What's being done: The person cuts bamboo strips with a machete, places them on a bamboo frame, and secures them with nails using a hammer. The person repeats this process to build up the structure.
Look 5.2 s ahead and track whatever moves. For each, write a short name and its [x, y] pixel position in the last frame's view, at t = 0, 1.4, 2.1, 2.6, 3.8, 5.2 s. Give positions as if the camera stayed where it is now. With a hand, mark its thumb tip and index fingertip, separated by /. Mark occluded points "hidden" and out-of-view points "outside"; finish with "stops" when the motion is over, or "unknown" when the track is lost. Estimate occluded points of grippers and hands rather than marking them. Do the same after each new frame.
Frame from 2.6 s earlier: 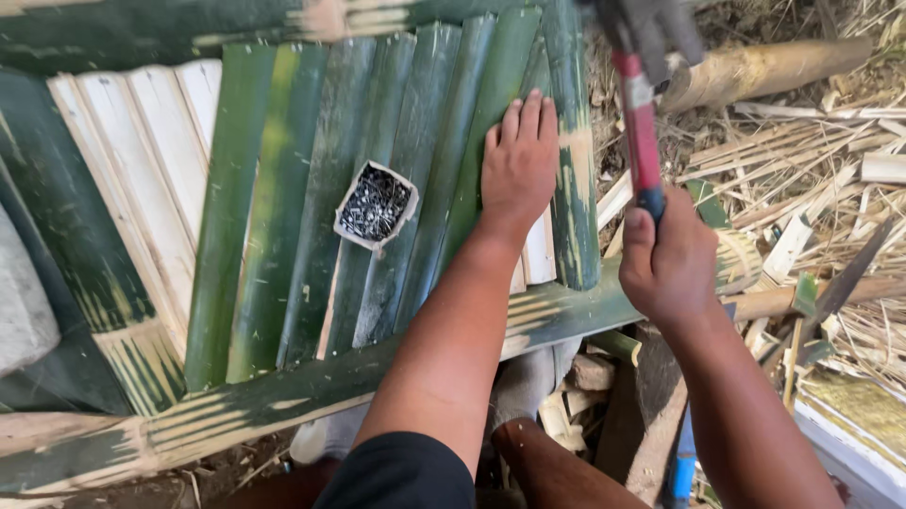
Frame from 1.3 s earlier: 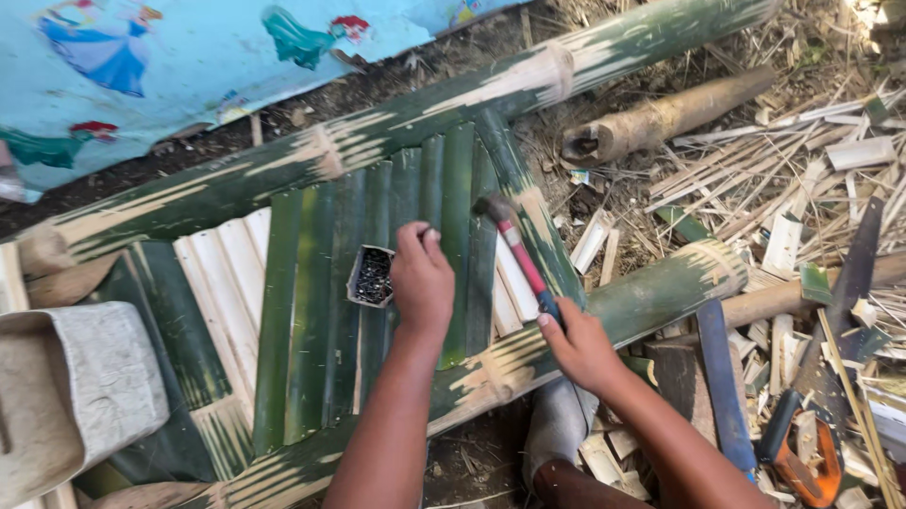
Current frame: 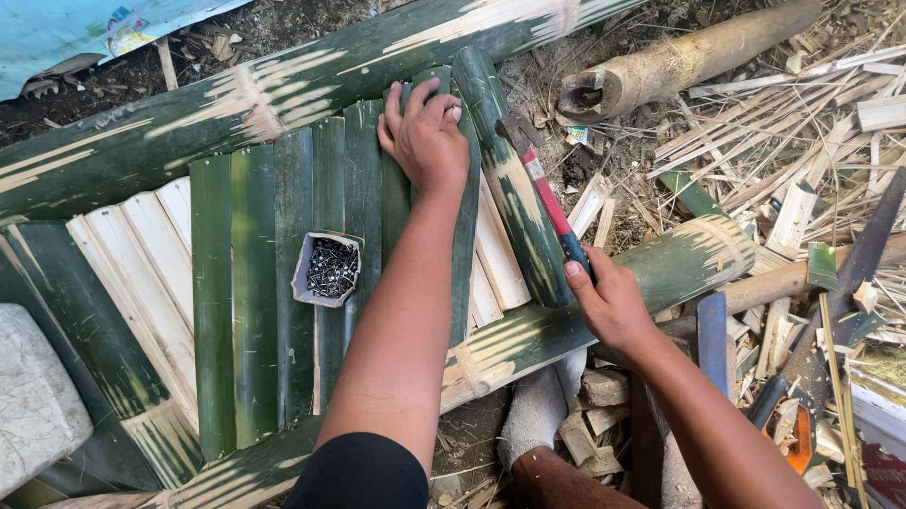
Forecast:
red-handled claw hammer: [545, 194] [525, 159] [506, 144] [531, 140] [489, 141] [496, 386]
left hand: [453, 109]/[457, 106] [480, 175]/[460, 137] [483, 171]/[470, 140] [482, 165]/[468, 138] outside [408, 370]/[401, 359]
right hand: [571, 264]/[575, 263] [543, 231]/[558, 245] [538, 219]/[558, 226] [549, 208]/[563, 218] [516, 202]/[515, 218] [551, 434]/[575, 423]

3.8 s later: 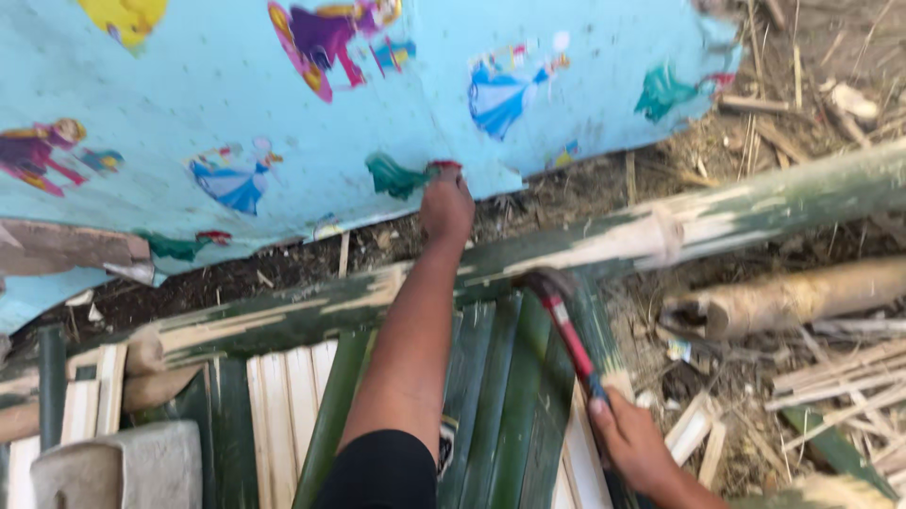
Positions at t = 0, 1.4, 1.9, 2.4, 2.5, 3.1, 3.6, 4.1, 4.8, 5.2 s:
red-handled claw hammer: [572, 342] outside outside outside outside outside outside outside outside outside
left hand: [461, 179]/[456, 172] outside outside outside outside outside outside outside/[532, 478] outside/[541, 480] [522, 488]/[538, 480]
right hand: [596, 403]/[596, 417] outside outside outside outside outside outside outside outside outside

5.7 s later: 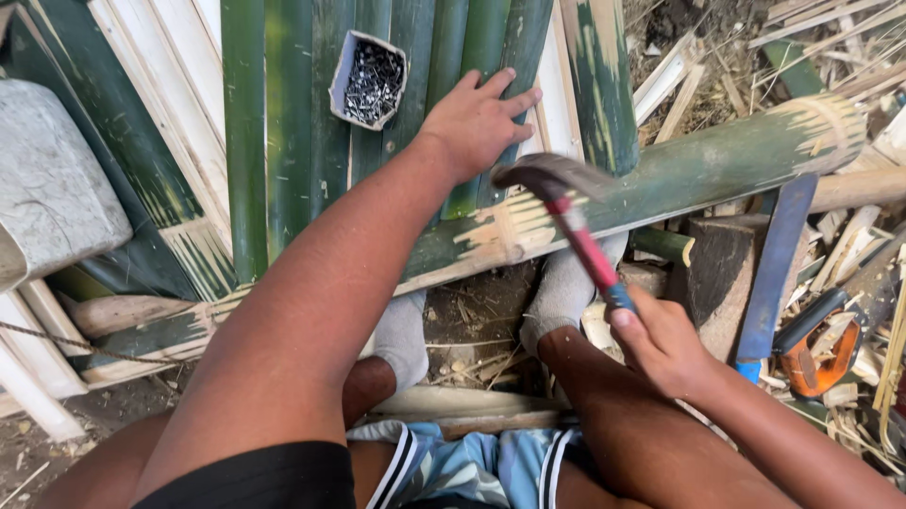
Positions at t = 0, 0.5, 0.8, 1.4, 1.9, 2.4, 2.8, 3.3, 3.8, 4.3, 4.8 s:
red-handled claw hammer: [583, 243] [613, 239] [631, 238] [568, 240] [555, 230] [587, 228] [542, 210] [418, 225] [414, 210] stops
green bamboo strip with pale underside: [31, 396] [31, 396] [31, 396] [31, 396] [31, 396] [31, 396] [31, 396] [31, 396] outside outside [731, 430]
left hand: [503, 134]/[525, 133] [497, 138]/[519, 137] [500, 135]/[517, 133] [494, 132]/[523, 125] [481, 112]/[499, 97] [420, 271]/[435, 262] [398, 237]/[402, 213] [187, 309]/[179, 296] [130, 371]/[125, 349] outside [742, 309]/[692, 266]
right hand: [618, 306]/[620, 315] [626, 307]/[619, 309] [632, 306]/[619, 308] [609, 296]/[617, 306] [603, 292]/[621, 299] [607, 286]/[616, 281] [574, 272]/[593, 263] [399, 324]/[368, 293] [359, 332]/[339, 276] [738, 266]/[746, 242] [709, 362]/[780, 368]

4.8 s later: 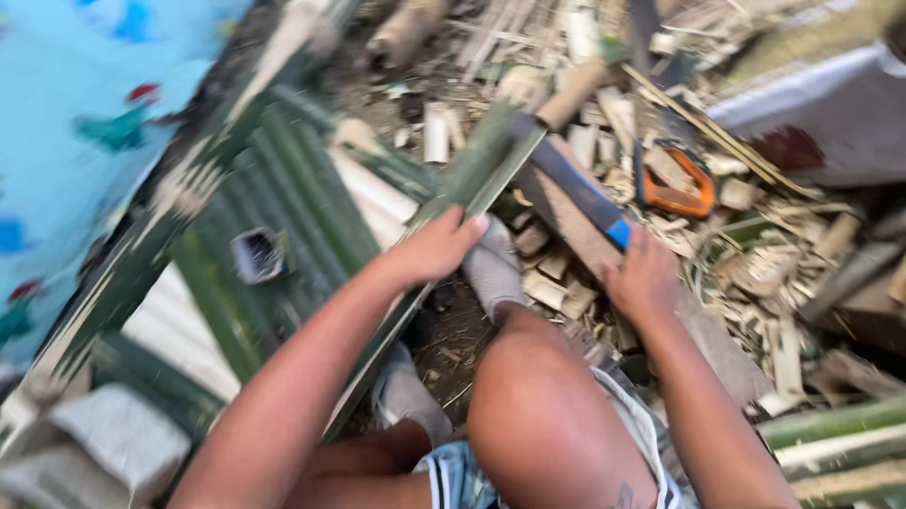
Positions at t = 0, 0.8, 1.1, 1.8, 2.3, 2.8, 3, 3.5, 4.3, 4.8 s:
blue-handled machete: [573, 184] [610, 175] [566, 185] [566, 198] [571, 224] [580, 224] [588, 198] [578, 204] [567, 229] [560, 218]
green bamboo strip with pale underside: [425, 276] [476, 331] [478, 342] [482, 349] [481, 352] [477, 351] [475, 355] [480, 337] [488, 309] [488, 308]
left hand: [488, 216]/[471, 219] [536, 245]/[522, 267] [544, 249]/[529, 270] [551, 252]/[535, 268] [548, 258]/[528, 273] [546, 268]/[524, 273] [538, 281]/[510, 273] [534, 291]/[506, 274] [525, 289]/[502, 278] [523, 295]/[499, 280]
right hand: [607, 261]/[642, 224] [601, 290]/[593, 288] [573, 288]/[575, 283] [571, 279]/[565, 289] [573, 282]/[576, 280] [571, 282]/[577, 280] [586, 286]/[580, 293] [579, 293]/[574, 303] [569, 287]/[570, 290] [574, 287]/[573, 284]

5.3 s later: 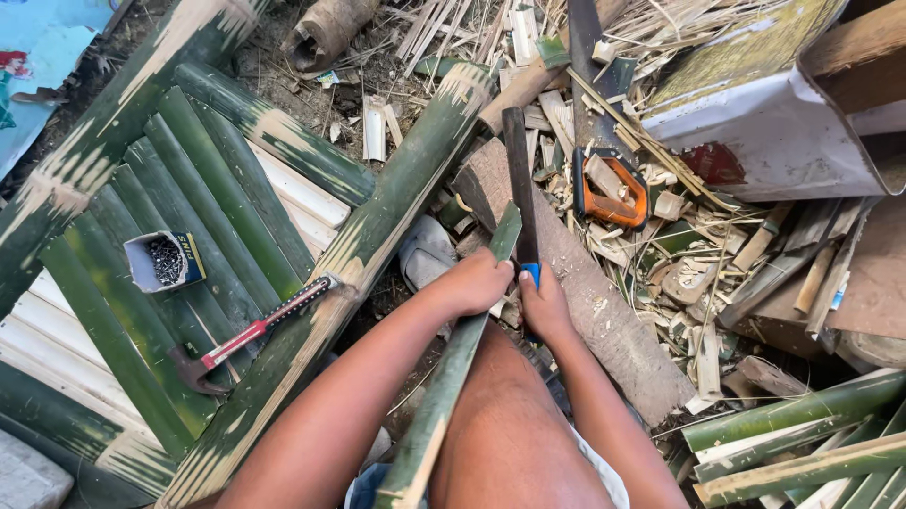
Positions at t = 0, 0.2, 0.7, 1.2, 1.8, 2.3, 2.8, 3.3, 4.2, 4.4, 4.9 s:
blue-handled machete: [521, 195] [561, 157] [606, 170] [639, 155] [555, 201] [518, 205] [518, 190] [519, 204] [554, 217] [543, 203] [399, 133]
green bamboo strip with pale underside: [456, 361] [468, 357] [464, 357] [452, 357] [446, 358] [444, 355] [441, 360] [451, 349] [375, 296] [351, 292] [328, 268]
left hand: [507, 263]/[489, 269] [512, 253]/[498, 268] [511, 259]/[490, 267] [506, 261]/[482, 258] [505, 273]/[480, 260] [499, 285]/[472, 258] [498, 289]/[470, 254] [495, 293]/[466, 253] [371, 247]/[319, 237] [333, 255]/[293, 246] [302, 241]/[301, 243]
right hand: [524, 271]/[526, 270] [539, 286]/[542, 281] [541, 298]/[550, 279] [551, 295]/[561, 285] [524, 270]/[537, 267] [522, 269]/[535, 263] [517, 266]/[535, 263] [520, 265]/[535, 255] [549, 296]/[558, 299] [543, 287]/[550, 292] [445, 218]/[449, 196]

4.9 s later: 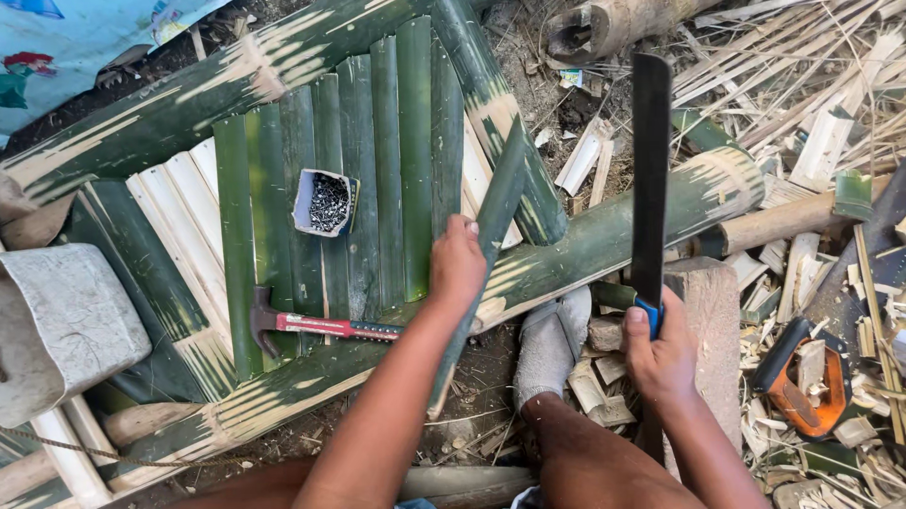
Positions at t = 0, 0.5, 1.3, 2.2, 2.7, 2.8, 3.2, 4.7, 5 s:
blue-handled machete: [648, 195] [607, 206] [600, 243] [584, 289] [599, 280] [636, 268] [735, 270] [747, 350] [721, 325]
green bamboo strip with pale underside: [478, 266] [487, 261] [474, 264] [474, 283] [470, 278] [474, 279] [507, 292] [725, 364] [721, 345]
left hand: [473, 226]/[469, 225] [471, 224]/[468, 227] [492, 267]/[485, 261] [493, 251]/[493, 246] [492, 252]/[492, 246] [491, 252]/[490, 248] [503, 246]/[534, 239] [619, 398]/[628, 379] [613, 393]/[622, 374]
right hand: [635, 310]/[651, 287] [600, 315]/[613, 298] [616, 318]/[631, 304] [669, 275]/[653, 264] [691, 265]/[661, 257] [724, 262]/[713, 256] [802, 419]/[815, 412] [674, 425]/[699, 425] [649, 410]/[670, 413]

